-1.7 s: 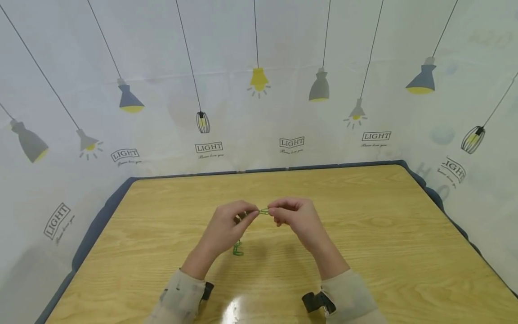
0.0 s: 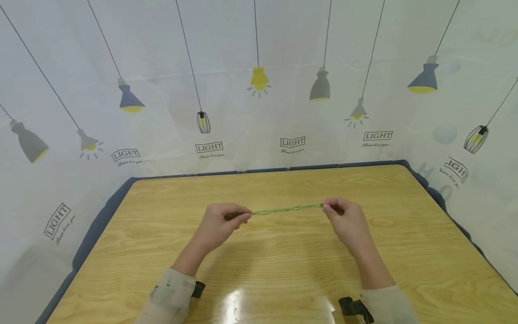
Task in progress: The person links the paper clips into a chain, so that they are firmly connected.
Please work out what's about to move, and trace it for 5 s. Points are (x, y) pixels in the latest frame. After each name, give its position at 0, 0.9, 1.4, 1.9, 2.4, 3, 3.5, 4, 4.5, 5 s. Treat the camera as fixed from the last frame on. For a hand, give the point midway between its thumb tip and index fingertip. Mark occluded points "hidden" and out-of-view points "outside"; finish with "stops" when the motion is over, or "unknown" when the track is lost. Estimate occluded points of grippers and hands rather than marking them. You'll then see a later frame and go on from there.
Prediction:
green paper clip chain: (279, 211) (285, 211) (286, 210) (286, 209) (288, 207) (288, 216) (283, 220) stops
left hand: (252, 213) (249, 214) (246, 212) (240, 211) (237, 208) (245, 211) (249, 203) (277, 203) (283, 202) (284, 203)
right hand: (321, 204) (326, 205) (329, 203) (334, 201) (338, 200) (334, 198) (319, 198) (297, 197) stops

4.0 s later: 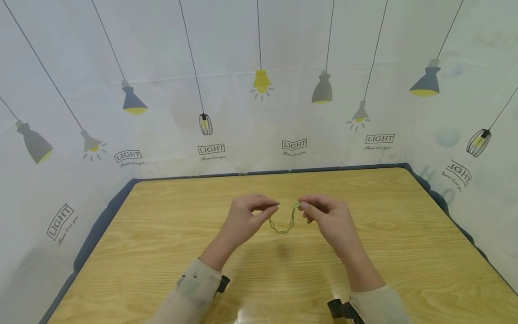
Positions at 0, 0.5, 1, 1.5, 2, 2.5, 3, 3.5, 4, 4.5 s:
left hand: (279, 205) (284, 204) (286, 206) (287, 207) (287, 208) (289, 208) (289, 207) (290, 207) (290, 211) (287, 206)
right hand: (299, 200) (295, 199) (295, 200) (295, 201) (294, 201) (297, 202) (296, 201) (293, 204) (290, 210) (298, 207)

